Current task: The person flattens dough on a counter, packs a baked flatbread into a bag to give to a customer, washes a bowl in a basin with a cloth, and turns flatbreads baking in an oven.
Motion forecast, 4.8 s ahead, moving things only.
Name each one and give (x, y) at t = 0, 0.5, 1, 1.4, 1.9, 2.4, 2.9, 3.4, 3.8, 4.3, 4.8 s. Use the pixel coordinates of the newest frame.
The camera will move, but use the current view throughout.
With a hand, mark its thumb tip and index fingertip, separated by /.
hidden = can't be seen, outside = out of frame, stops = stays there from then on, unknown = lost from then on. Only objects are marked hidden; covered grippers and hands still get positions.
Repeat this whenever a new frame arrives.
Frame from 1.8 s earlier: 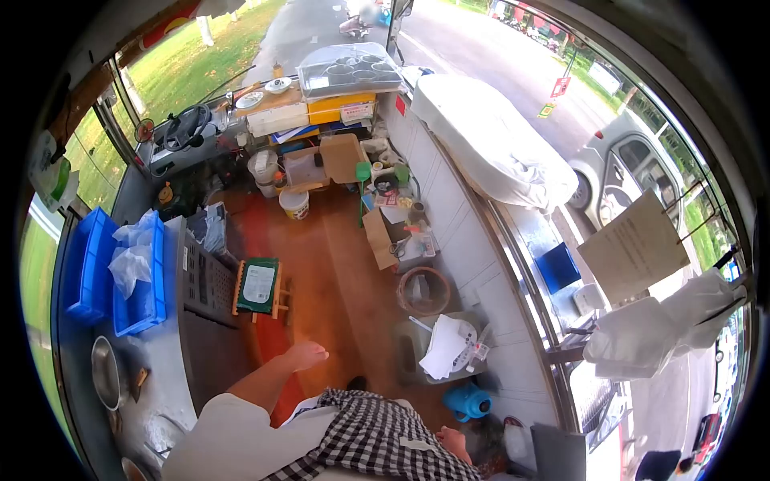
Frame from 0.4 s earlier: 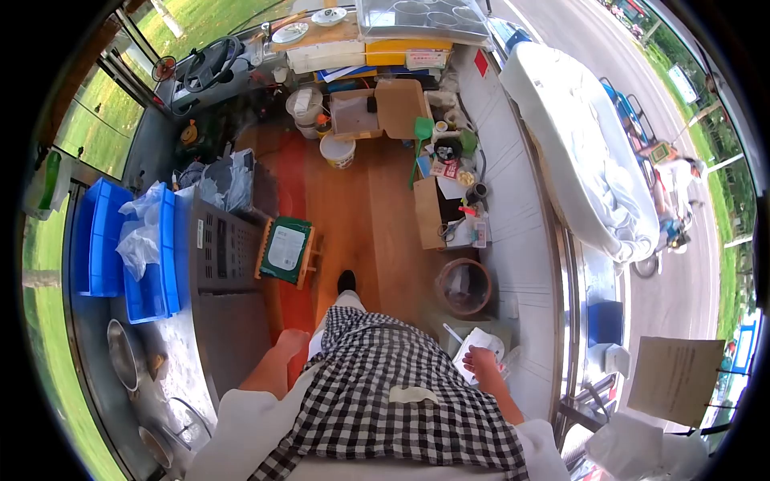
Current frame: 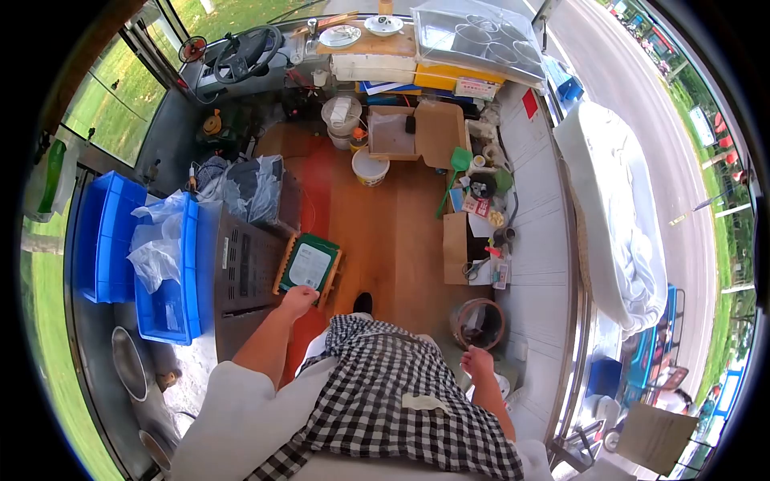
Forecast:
left hand: (316, 294)/(312, 298) (317, 291)/(314, 296) (339, 283)/(336, 288) (338, 288)/(334, 295) (337, 225)/(334, 231) (308, 219)/(306, 223) (307, 213)/(304, 218) (326, 186)/(324, 193) (338, 190)/(334, 198) (348, 166)/(346, 173) (355, 129)/(351, 135)
right hand: (470, 347)/(467, 349) (474, 349)/(470, 355) (504, 286)/(501, 289) (494, 313)/(490, 318) (484, 290)/(481, 290) (461, 278)/(457, 283) (456, 264)/(453, 271) (480, 222)/(478, 226) (487, 229)/(487, 234) (495, 224)/(492, 229) (483, 210)/(479, 213)

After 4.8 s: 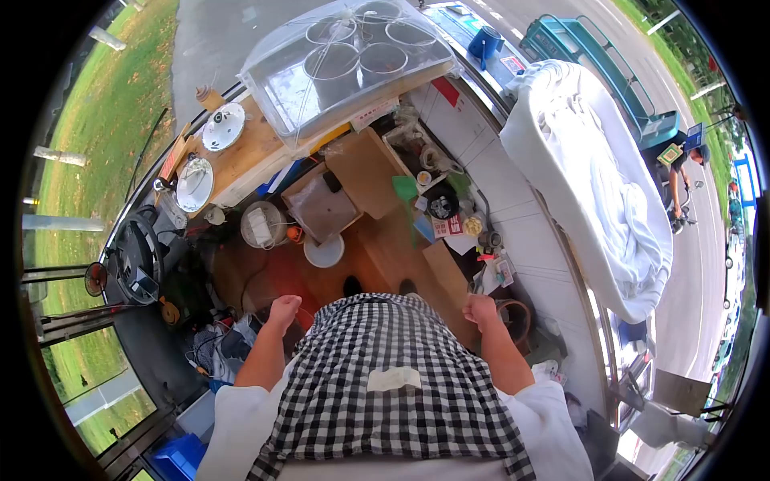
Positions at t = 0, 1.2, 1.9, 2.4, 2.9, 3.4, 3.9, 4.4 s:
left hand: (299, 299)/(300, 301) (324, 298)/(323, 300) (310, 275)/(309, 279) (312, 252)/(308, 254) (357, 246)/(353, 247) (475, 277)/(479, 264) (543, 357)/(555, 355) (540, 351)/(544, 346)
right hand: (469, 295)/(466, 300) (484, 309)/(481, 312) (469, 312)/(465, 316) (439, 367)/(434, 370) (465, 358)/(460, 358) (581, 347)/(557, 313) (592, 365)/(571, 323) (581, 360)/(563, 320)

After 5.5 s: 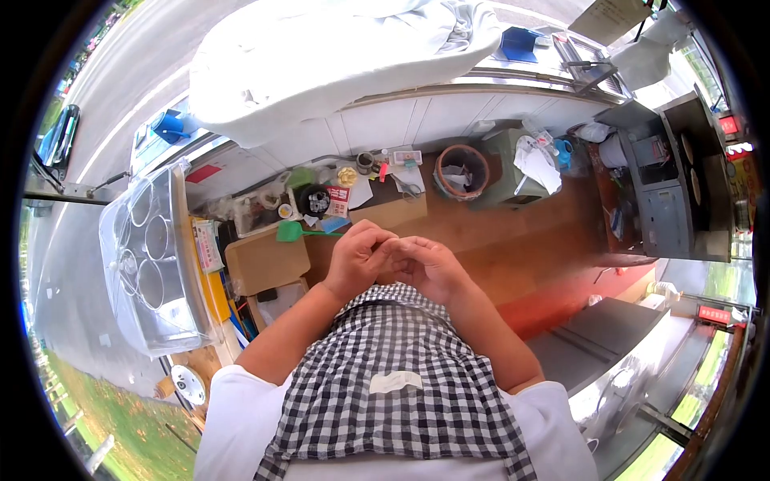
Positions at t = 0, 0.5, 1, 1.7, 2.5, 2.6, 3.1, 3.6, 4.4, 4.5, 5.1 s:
left hand: (396, 243)/(393, 241) (418, 196)/(415, 196) (363, 245)/(359, 250) (363, 265)/(362, 271) (363, 273)/(361, 277) (361, 272)/(359, 276) (337, 283)/(337, 288) (326, 292)/(325, 296) (333, 287)/(333, 291) (341, 280)/(341, 284) (371, 278)/(368, 282)
right hand: (407, 241)/(397, 246) (459, 189)/(455, 191) (505, 151)/(501, 152) (504, 158)/(501, 161) (504, 179)/(504, 183) (505, 185)/(505, 189) (495, 217)/(493, 222) (491, 236)/(493, 243) (493, 221)/(488, 231) (495, 220)/(492, 228) (519, 233)/(523, 240)

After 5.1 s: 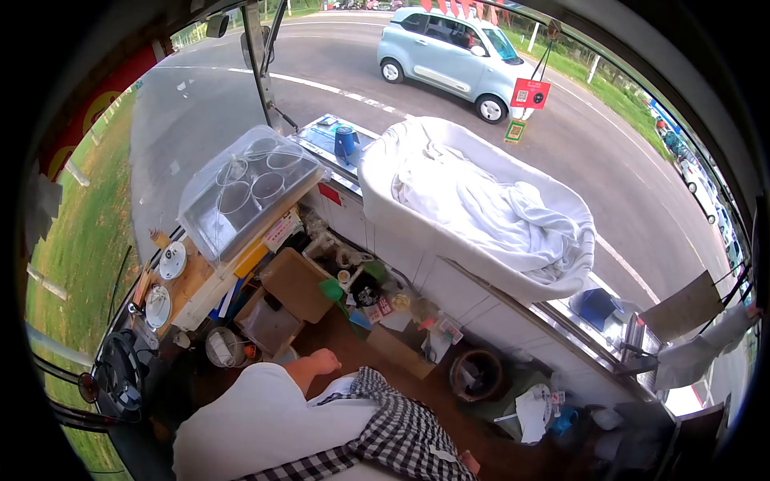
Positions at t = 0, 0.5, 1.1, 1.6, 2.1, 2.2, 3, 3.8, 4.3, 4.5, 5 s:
left hand: (341, 366)/(336, 367) (366, 341)/(362, 340) (354, 332)/(349, 332) (412, 352)/(408, 352) (443, 398)/(436, 396) (450, 402)/(444, 399) (564, 439)/(561, 435) outside unknown
right hand: (465, 444)/(463, 450) (446, 451)/(445, 457) (423, 468)/(418, 469) outside outside outside outside outside outside outside outside

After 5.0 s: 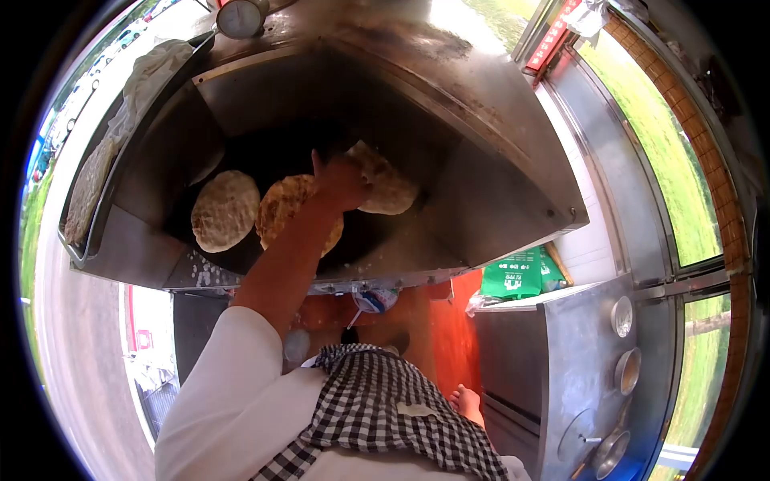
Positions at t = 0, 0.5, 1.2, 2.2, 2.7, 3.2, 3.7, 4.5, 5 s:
pale round flatbread: (381, 179) (382, 178) (377, 164) (377, 164) hidden hidden hidden hidden hidden
golden-brown flatbread: (295, 214) (295, 214) (295, 214) (346, 201) (362, 186) (362, 186) (362, 186) (362, 186) hidden
left hand: (361, 186)/(358, 161) (371, 178)/(372, 154) (301, 240)/(295, 222) (320, 228)/(313, 202) (350, 289)/(356, 271) (430, 351)/(445, 341) (516, 416)/(532, 409) (571, 387)/(583, 381) (588, 401)/(595, 399)
right hand: (460, 384)/(458, 388) (469, 369)/(467, 373) (466, 360)/(467, 365) (457, 377)/(457, 381) (451, 392)/(449, 397) (442, 430)/(438, 431) (475, 449)/(471, 450) (475, 460)/(469, 458) (465, 472)/(460, 470)

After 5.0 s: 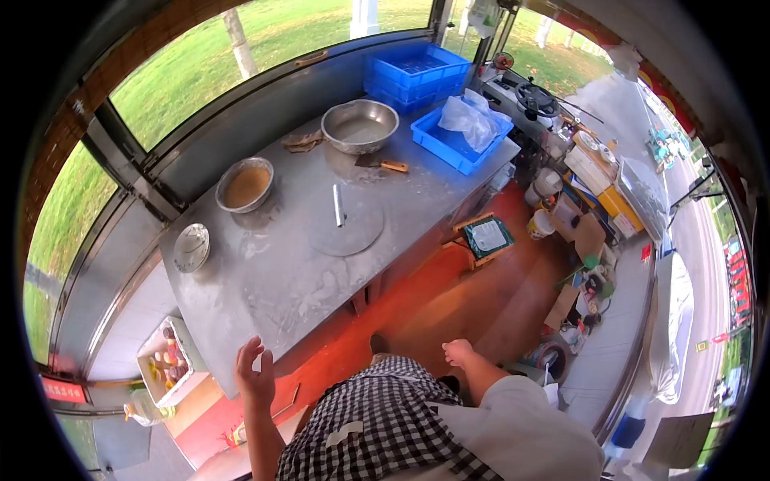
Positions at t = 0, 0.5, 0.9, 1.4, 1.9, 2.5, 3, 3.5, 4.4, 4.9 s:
white floral ceramic bowl: (191, 248) (191, 248) (191, 248) (191, 248) (192, 249) (223, 212) (283, 184) (280, 186) (314, 150) (317, 135)
brown dishcloth: (302, 142) (302, 142) (302, 142) (302, 142) (302, 142) (302, 142) (302, 142) (302, 142) (294, 141) (302, 117)
left hand: (265, 353)/(257, 340) (262, 290)/(257, 280) (192, 276)/(191, 278) (183, 266)/(189, 273) (191, 268)/(192, 269) (219, 239)/(219, 239) (277, 209)/(277, 206) (281, 208)/(278, 205) (321, 165)/(308, 170) (323, 149)/(312, 153)
right hand: (441, 345)/(442, 350) (452, 319)/(452, 327) (457, 331)/(457, 339) (448, 338)/(446, 343) (443, 337)/(443, 341) (452, 302)/(453, 306) (458, 202)/(457, 205) (348, 126)/(347, 122) (310, 137)/(304, 139) (309, 96)/(307, 100)

